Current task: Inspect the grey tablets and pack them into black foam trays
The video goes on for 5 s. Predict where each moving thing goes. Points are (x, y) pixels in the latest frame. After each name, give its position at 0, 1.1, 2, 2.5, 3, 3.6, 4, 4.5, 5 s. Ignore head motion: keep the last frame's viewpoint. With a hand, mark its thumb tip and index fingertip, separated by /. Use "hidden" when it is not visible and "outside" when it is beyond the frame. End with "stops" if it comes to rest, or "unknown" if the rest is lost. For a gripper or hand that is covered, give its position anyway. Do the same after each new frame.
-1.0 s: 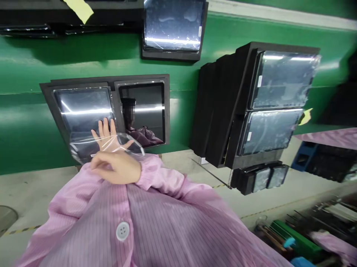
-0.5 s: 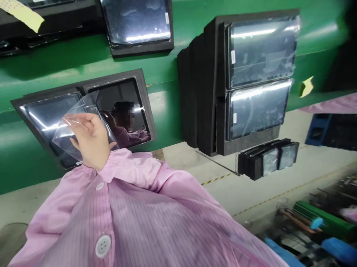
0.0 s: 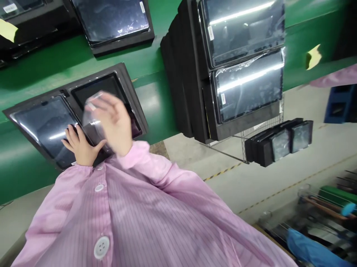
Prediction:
grey tablet with protective film: (47, 130) (59, 142) (22, 121) (24, 177) outside outside outside outside outside
grey tablet with protective film: (103, 104) (100, 120) (59, 132) (64, 159) (13, 163) (37, 153) (40, 151) (44, 151) (48, 157)
right hand: (93, 108)/(95, 98) (110, 125)/(116, 115) (59, 140)/(87, 125) (62, 180)/(69, 160) (22, 237)/outside (39, 196)/outside (50, 187)/(9, 173) (32, 209)/(5, 176) (42, 201)/(24, 179)

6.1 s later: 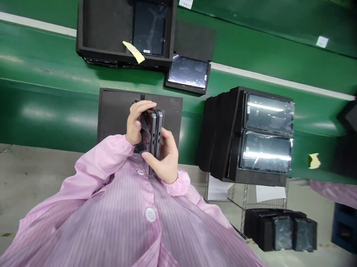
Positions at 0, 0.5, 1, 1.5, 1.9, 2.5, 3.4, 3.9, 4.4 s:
grey tablet with protective film: (160, 137) (146, 133) (137, 111) (140, 106) (147, 105) (143, 107) (150, 111) (152, 112) (148, 106)
grey tablet with protective film: (152, 138) (139, 133) (131, 113) (135, 108) (141, 107) (137, 109) (143, 113) (145, 113) (143, 108)
right hand: (141, 152)/(155, 127) (135, 146)/(144, 121) (136, 155)/(139, 128) (135, 145)/(141, 123) (140, 144)/(144, 127) (135, 149)/(141, 127) (137, 146)/(145, 124) (137, 143)/(144, 121) (138, 139)/(144, 114)

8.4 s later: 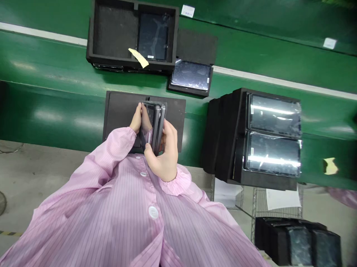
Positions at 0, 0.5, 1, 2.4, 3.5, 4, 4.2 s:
grey tablet with protective film: (161, 128) (147, 113) (154, 116) (147, 132) (137, 116) (155, 112) (159, 111)
grey tablet with protective film: (152, 128) (140, 113) (147, 117) (142, 131) hidden hidden hidden
left hand: (140, 100)/(146, 109) (138, 62)/(144, 77) unknown
right hand: (149, 145)/(160, 118) (140, 147)/(144, 126) (147, 136)/(150, 117) (149, 107)/(148, 108) (160, 114)/(161, 111) (150, 133)/(149, 137) (116, 171)/(121, 171)

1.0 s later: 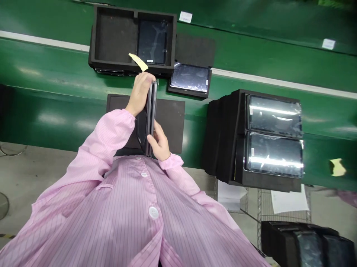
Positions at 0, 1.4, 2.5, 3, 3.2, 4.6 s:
grey tablet with protective film: (153, 117) (147, 133) (138, 118) (155, 114) (158, 113) (146, 123)
grey tablet with protective film: (147, 119) (142, 133) hidden hidden hidden hidden
right hand: (147, 136)/(150, 118) (148, 109)/(147, 110) (160, 115)/(161, 113) (149, 134)/(148, 138) (116, 171)/(122, 171) (172, 139)/(166, 138)

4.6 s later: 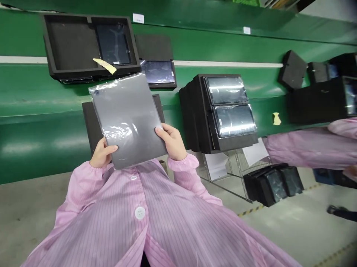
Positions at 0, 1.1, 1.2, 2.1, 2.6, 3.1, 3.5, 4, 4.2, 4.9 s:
grey tablet with protective film: (128, 120) (123, 124) (122, 124) (125, 129) (126, 132) (109, 129) (110, 127) (116, 117) (116, 116) (113, 119)
left hand: (119, 146)/(118, 139) (109, 150)/(110, 143) (107, 148)/(109, 142) unknown
right hand: (155, 127)/(150, 129) (133, 106)/(131, 116) (132, 106)/(131, 116) (143, 129)/(144, 121) (141, 134)/(142, 131) (143, 120)/(145, 111) (131, 120)/(130, 120) (101, 146)/(97, 149) (87, 192)/(86, 194) (76, 197)/(78, 198)

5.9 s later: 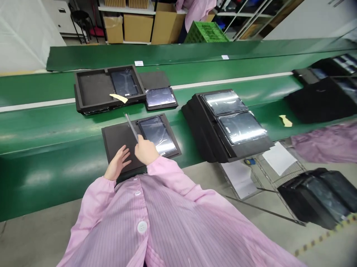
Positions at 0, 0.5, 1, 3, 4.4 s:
grey tablet with protective film: (132, 129) (126, 145) stops
left hand: (123, 151)/(125, 146) (119, 146)/(119, 146) (118, 152)/(106, 147) (116, 135)/(113, 133) (117, 152)/(104, 147)
right hand: (137, 147)/(136, 140) (147, 151)/(145, 145) (165, 137)/(172, 134) unknown

